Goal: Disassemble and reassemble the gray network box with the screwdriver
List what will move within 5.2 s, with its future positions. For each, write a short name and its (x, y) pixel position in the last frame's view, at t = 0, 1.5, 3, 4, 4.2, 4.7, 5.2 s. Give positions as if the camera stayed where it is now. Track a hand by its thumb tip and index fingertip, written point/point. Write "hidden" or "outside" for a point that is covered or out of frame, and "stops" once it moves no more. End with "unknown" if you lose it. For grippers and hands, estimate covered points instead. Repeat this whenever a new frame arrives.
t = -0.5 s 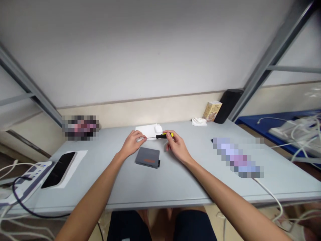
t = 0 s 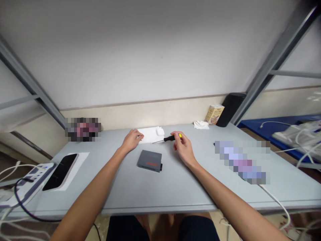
black and yellow screwdriver: (170, 139) (184, 144) (167, 134) (167, 136) (166, 137) (166, 138) (159, 135)
gray box cover with red lettering: (149, 160) (172, 150) (170, 148) stops
left hand: (143, 136)/(145, 138) (146, 159)/(148, 143) (147, 144)/(148, 146) (155, 153)/(158, 145) (156, 155)/(159, 147) (156, 156)/(158, 150) (156, 157)/(156, 154)
right hand: (176, 133)/(172, 135) (173, 146)/(183, 149) (168, 127)/(171, 128) (166, 129)/(169, 128) (164, 130)/(167, 129) (164, 131)/(166, 130) (158, 130)/(157, 128)

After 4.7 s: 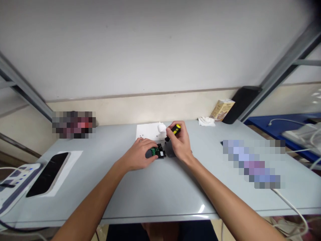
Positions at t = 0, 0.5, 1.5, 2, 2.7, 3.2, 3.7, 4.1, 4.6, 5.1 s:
black and yellow screwdriver: (170, 137) (162, 133) (166, 135) (165, 134) (166, 133) (165, 134) (166, 137) (165, 135) stops
left hand: (157, 157)/(160, 150) (157, 157)/(157, 153) (157, 157)/(156, 153) (156, 158)/(154, 155) (157, 157)/(155, 155) (157, 158)/(156, 154) (158, 157)/(157, 154) (157, 157)/(157, 154) (157, 157)/(157, 154) (157, 157)/(154, 154)
right hand: (168, 129)/(170, 128) (161, 128)/(160, 125) (166, 128)/(166, 127) (168, 127)/(165, 124) (168, 126)/(166, 122) (170, 124)/(166, 125) (166, 127)/(167, 128) (167, 127)/(164, 129) (167, 126)/(167, 127) (169, 126)/(165, 124)

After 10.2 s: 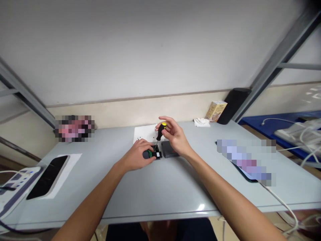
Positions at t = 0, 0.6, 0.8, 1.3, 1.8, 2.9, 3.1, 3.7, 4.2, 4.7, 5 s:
black and yellow screwdriver: (160, 135) (162, 137) (162, 135) (161, 136) (160, 136) (164, 131) (172, 128) (163, 142) (167, 142) (167, 170) (173, 142)
green circuit board: (153, 153) (153, 153) (153, 153) (153, 153) (153, 153) (153, 153) (153, 153) (153, 153) (156, 146) (154, 173) (155, 172)
left hand: (155, 158)/(154, 156) (155, 159)/(154, 156) (155, 159)/(154, 156) (155, 159)/(154, 156) (155, 159)/(154, 156) (151, 150)/(152, 151) (148, 141)/(149, 143) (149, 139)/(149, 140) (142, 162)/(140, 141) (141, 161)/(139, 144) (140, 161)/(138, 144)
right hand: (161, 130)/(159, 123) (162, 129)/(163, 129) (163, 130)/(162, 124) (160, 132)/(162, 129) (160, 133)/(160, 130) (164, 127)/(169, 121) (174, 120)/(179, 117) (153, 150)/(153, 144) (160, 153)/(158, 145) (159, 183)/(158, 173) (168, 143)/(165, 142)

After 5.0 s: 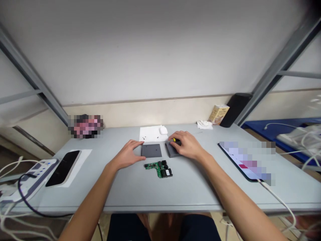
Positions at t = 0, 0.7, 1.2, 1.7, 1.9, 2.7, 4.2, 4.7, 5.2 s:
left hand: (145, 158)/(144, 142) (146, 156)/(146, 141) (159, 168)/(164, 162) (146, 152)/(149, 148) (145, 153)/(148, 151) (147, 156)/(148, 147) (136, 142)/(141, 143) (145, 152)/(147, 144) (146, 156)/(148, 145)

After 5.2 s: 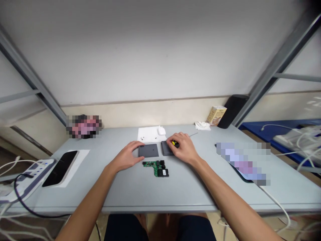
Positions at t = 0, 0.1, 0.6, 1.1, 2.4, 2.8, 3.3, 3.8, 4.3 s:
black and yellow screwdriver: (176, 143) (176, 142) (173, 154) (174, 164) (163, 151) (162, 152) (161, 152) (165, 149) (171, 128)
green circuit board: (157, 167) (157, 167) (157, 167) (156, 163) (152, 151) stops
left hand: (144, 157)/(146, 146) (144, 157)/(146, 146) (144, 158)/(144, 145) (143, 158)/(143, 142) (143, 161)/(144, 143) (144, 161)/(144, 144) (144, 161)/(144, 144) (145, 161)/(144, 142) (158, 146)/(156, 142)
right hand: (168, 141)/(169, 144) (168, 142)/(168, 145) (163, 156)/(163, 156) (164, 172)/(160, 166) (159, 156)/(155, 152) (160, 157)/(154, 153) (158, 156)/(154, 153) (158, 151)/(155, 150) (178, 117)/(172, 127)

